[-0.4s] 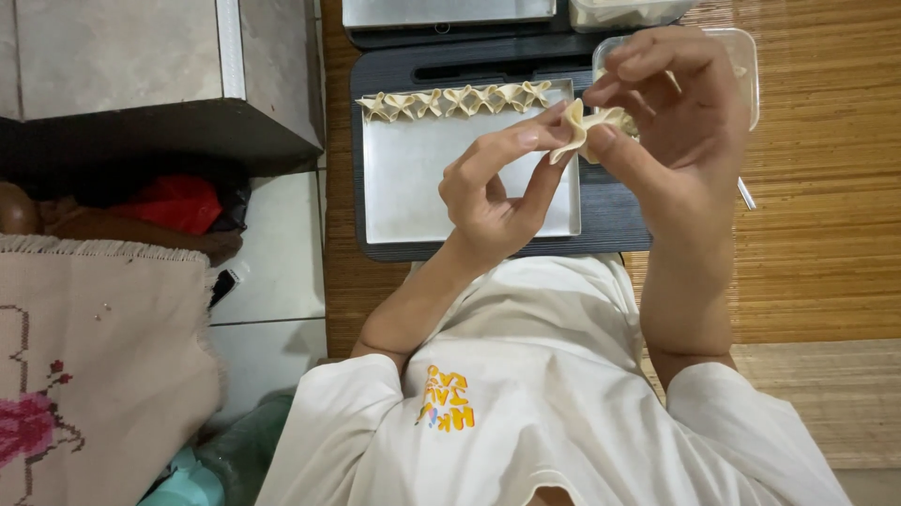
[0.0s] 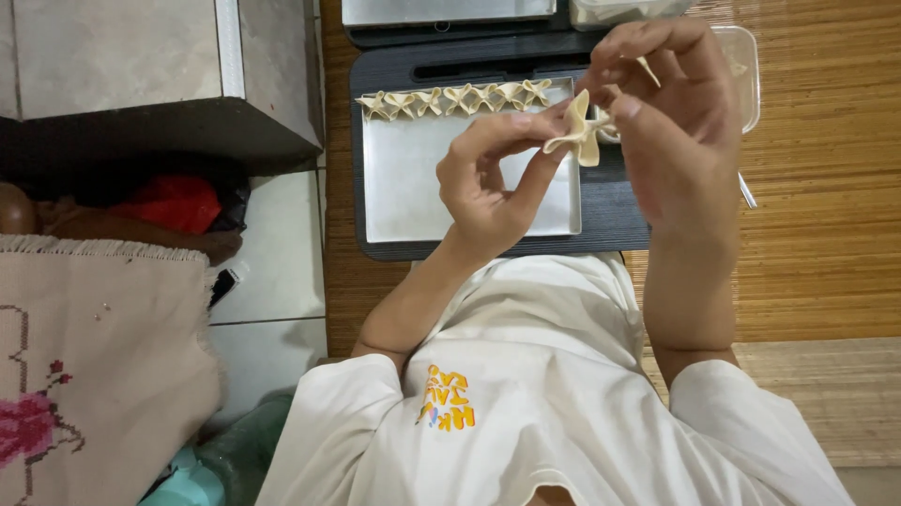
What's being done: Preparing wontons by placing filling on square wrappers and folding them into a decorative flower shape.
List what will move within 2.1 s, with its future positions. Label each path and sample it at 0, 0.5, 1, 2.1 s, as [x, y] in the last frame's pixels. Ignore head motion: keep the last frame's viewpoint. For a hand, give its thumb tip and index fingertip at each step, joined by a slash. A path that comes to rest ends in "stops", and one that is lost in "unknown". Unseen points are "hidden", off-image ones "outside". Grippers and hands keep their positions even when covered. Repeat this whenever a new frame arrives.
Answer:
flower-shaped wonton: [581, 131] [559, 104] [583, 101] [555, 128]
left hand: [562, 146]/[534, 126] [545, 121]/[508, 97] [564, 144]/[535, 112] [549, 141]/[492, 132]
right hand: [615, 99]/[636, 58] [584, 122]/[616, 89] [576, 148]/[594, 113] [578, 147]/[610, 119]

